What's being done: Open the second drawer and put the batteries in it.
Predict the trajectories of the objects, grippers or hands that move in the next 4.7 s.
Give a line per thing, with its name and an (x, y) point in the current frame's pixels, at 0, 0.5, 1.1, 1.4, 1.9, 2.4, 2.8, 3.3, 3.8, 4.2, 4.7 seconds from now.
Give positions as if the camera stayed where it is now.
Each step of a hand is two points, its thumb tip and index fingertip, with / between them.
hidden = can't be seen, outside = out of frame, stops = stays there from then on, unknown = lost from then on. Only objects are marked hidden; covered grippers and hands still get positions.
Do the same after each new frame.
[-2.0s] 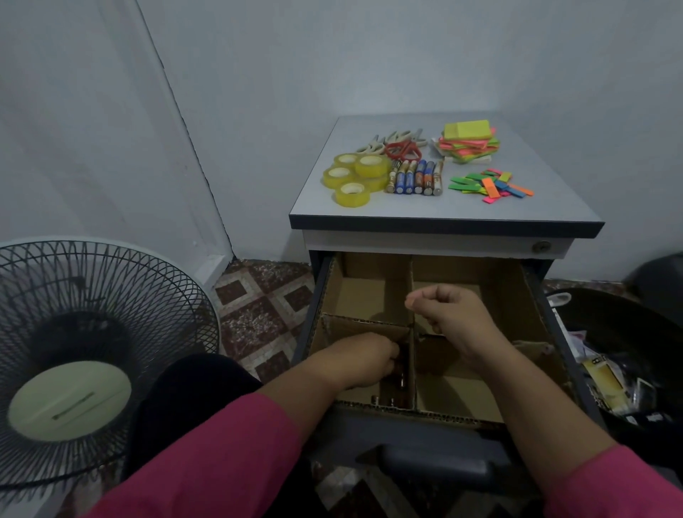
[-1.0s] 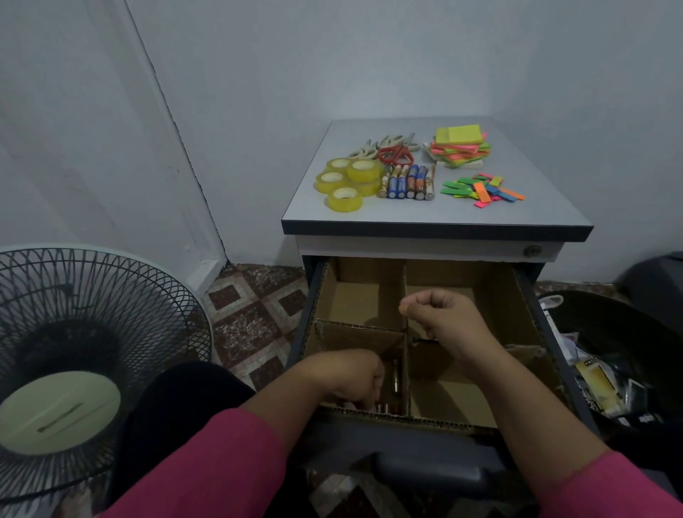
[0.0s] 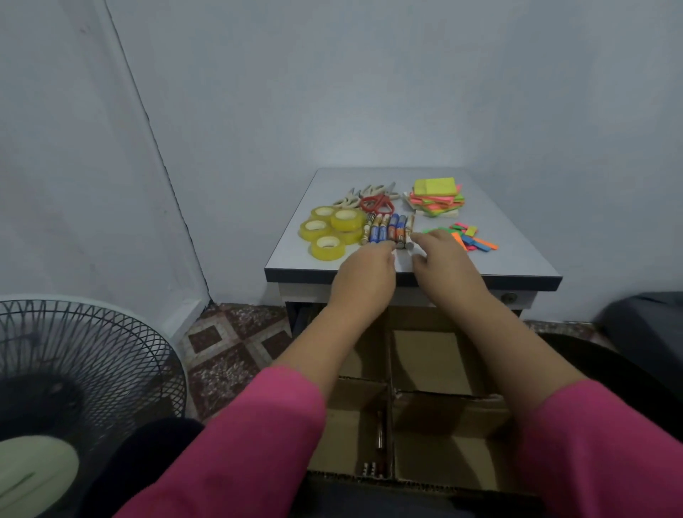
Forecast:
orange battery: (400, 235) (395, 256) (388, 288) (360, 441) (354, 454) hidden hidden hidden hidden hidden hidden
slim silver battery: (409, 237) (412, 251) (416, 301) (395, 346) (376, 407) (374, 416) (372, 422) (371, 429) stops
left hand: (389, 248)/(392, 232) (403, 246)/(399, 232) (380, 291)/(375, 295) (348, 443)/(342, 452) (349, 448)/(336, 443) (332, 430)/(333, 437) (324, 420)/(327, 429) (316, 408)/(322, 410) (321, 420)/(325, 423) (322, 420)/(326, 422) (332, 411)/(337, 412)
right hand: (418, 249)/(412, 225) (412, 254)/(409, 240) (425, 305)/(422, 288) (405, 346)/(400, 333) (365, 408)/(358, 396) (359, 403)/(363, 411) (361, 413)/(363, 416) (375, 386)/(369, 383) stops

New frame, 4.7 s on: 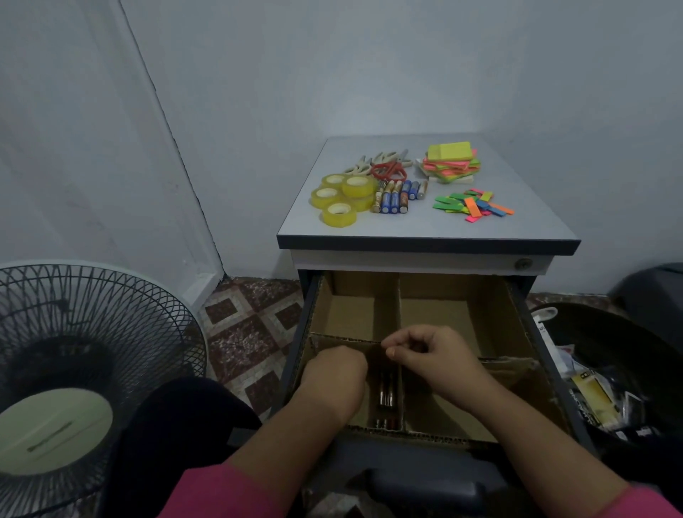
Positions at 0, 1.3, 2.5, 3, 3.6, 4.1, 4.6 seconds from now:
blue battery: (395, 202) (395, 202) hidden (367, 416) stops
orange battery: (403, 202) (413, 205) (390, 326) (379, 353) (324, 377) stops
left hand: (345, 371)/(350, 373) (397, 205)/(395, 200) (358, 403)/(367, 404) (354, 379)/(362, 386) (312, 305)/(319, 304) stops
right hand: (386, 348)/(380, 346) (405, 213)/(404, 204) (407, 339)/(410, 308) (395, 353)/(390, 335) (334, 372)/(322, 371) (328, 389)/(325, 388) (332, 385)/(330, 386)

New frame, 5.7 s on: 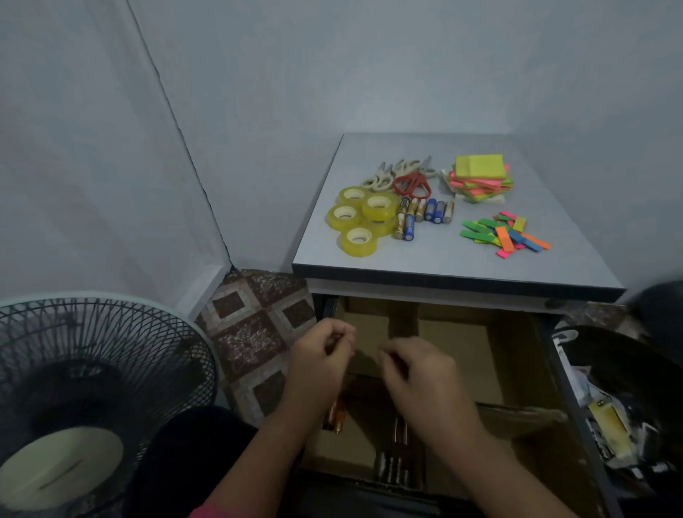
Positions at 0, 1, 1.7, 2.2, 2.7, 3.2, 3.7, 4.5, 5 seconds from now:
gold battery: (399, 226) (408, 235) (406, 379) (396, 405) (388, 426) hidden hidden hidden hidden
blue battery: (409, 228) (424, 237) (428, 355) (418, 370) (416, 374) (383, 455) hidden hidden hidden
left hand: (349, 337)/(359, 338) (411, 233)/(401, 247) (400, 354)/(402, 347) (378, 409)/(384, 412) (374, 421)/(376, 418) (356, 403)/(369, 400) (348, 396)/(370, 393) (354, 401)/(371, 397) (352, 403)/(377, 409)
right hand: (378, 352)/(368, 344) (420, 244)/(426, 241) (435, 367)/(446, 343) (426, 379)/(435, 352) (425, 380)/(430, 356) (386, 428)/(369, 422) (377, 423)/(368, 408) (373, 431)/(363, 414) (380, 423)/(372, 418)

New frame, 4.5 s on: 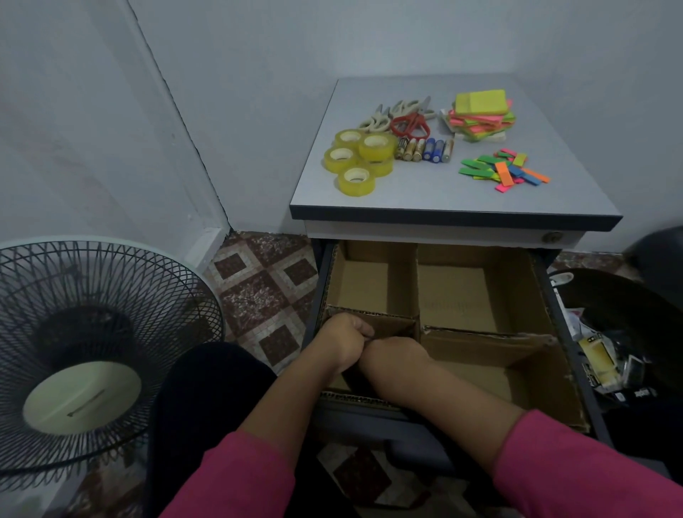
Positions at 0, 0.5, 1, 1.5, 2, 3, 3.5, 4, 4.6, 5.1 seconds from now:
blue battery: (439, 151) (439, 151) (439, 151) (439, 151) (439, 151) (439, 151) (439, 151) (439, 151) (435, 161) (431, 171)
silver and gold battery: (447, 151) (447, 151) (447, 151) (447, 151) (447, 151) (447, 151) (447, 151) (447, 151) (446, 164) (446, 183)
left hand: (354, 338)/(370, 335) (352, 340)/(376, 344) (378, 384)/(390, 374) (372, 353)/(386, 337) (374, 363)/(397, 369) (372, 381)/(385, 369) (389, 329)/(394, 336) (418, 166)/(424, 145) (428, 159)/(431, 153) (429, 165)/(413, 175)
right hand: (372, 363)/(363, 350) (379, 353)/(371, 351) (399, 327)/(388, 326) (400, 327)/(391, 325) (400, 327)/(391, 325) (400, 327)/(391, 325) (419, 289)/(407, 283) (450, 169)/(446, 154) (443, 163)/(446, 157) (446, 174)/(448, 170)

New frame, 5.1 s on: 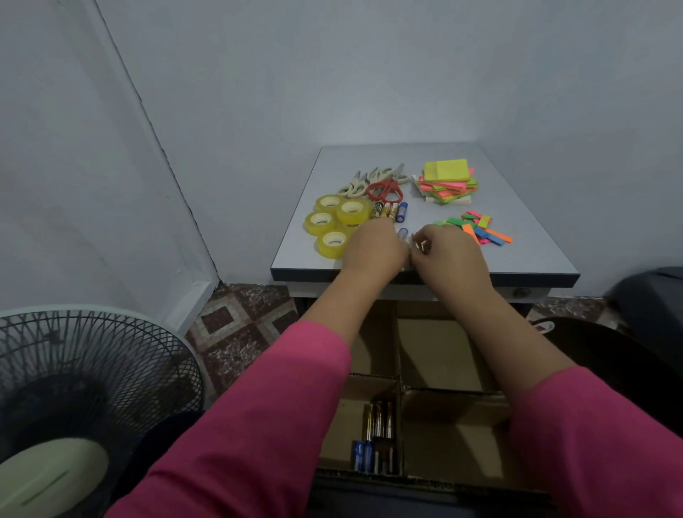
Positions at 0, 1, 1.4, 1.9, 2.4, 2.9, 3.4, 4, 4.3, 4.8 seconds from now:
blue battery: (402, 235) (349, 457) stops
silver and gold battery: (417, 246) (395, 375) (368, 437) hidden hidden hidden (361, 417) stops
blue battery: (401, 211) (401, 211) (401, 211) (401, 211) (401, 211) (401, 211) (401, 211) (403, 207) (402, 224) (408, 233)
left hand: (401, 229)/(387, 238) (338, 437)/(339, 432) (309, 343)/(317, 348) (314, 351)/(322, 354) (313, 354)/(322, 355) (313, 356)/(322, 357) (368, 282)/(378, 270) (388, 223)/(394, 216) (391, 222)/(386, 219) (397, 232)/(389, 236)
right hand: (416, 237)/(419, 233) (400, 372)/(406, 343) (360, 411)/(343, 406) (359, 414)/(352, 415) (359, 418)/(348, 414) (361, 420)/(351, 416) (409, 269)/(401, 256) (400, 246)/(396, 207) (402, 234)/(406, 223) (408, 234)/(418, 233)

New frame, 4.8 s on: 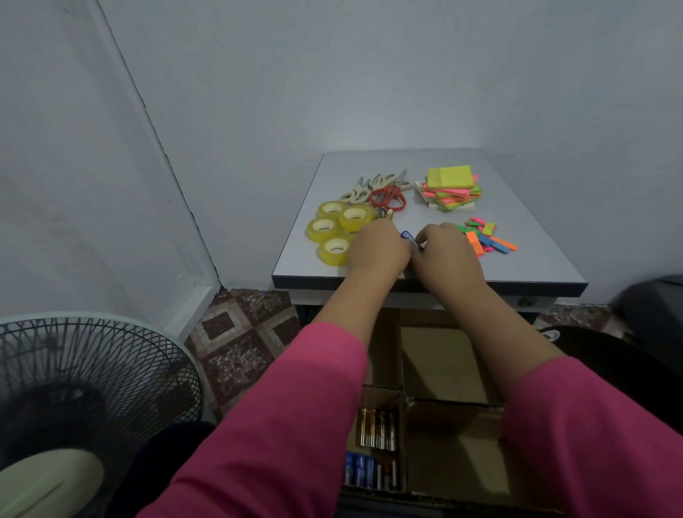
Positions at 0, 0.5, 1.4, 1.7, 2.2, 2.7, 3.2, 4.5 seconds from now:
gold battery: hidden (389, 279) (362, 395) (354, 431) (352, 431) (350, 431) (348, 432) hidden
blue battery: (411, 240) (412, 282) (397, 359) (394, 368) (339, 466) (338, 470) (335, 468) hidden
left hand: (400, 239)/(392, 243) (395, 287)/(385, 299) (342, 411)/(341, 415) (340, 418)/(346, 420) (299, 359)/(312, 365) (303, 359)/(316, 366) (320, 333)/(329, 324) (381, 224)/(382, 235)
right hand: (412, 241)/(422, 240) (420, 288)/(420, 275) (408, 365)/(406, 352) (405, 377)/(403, 355) (341, 433)/(327, 441) (339, 443)/(335, 449) (366, 339)/(356, 330) (394, 228)/(387, 211)

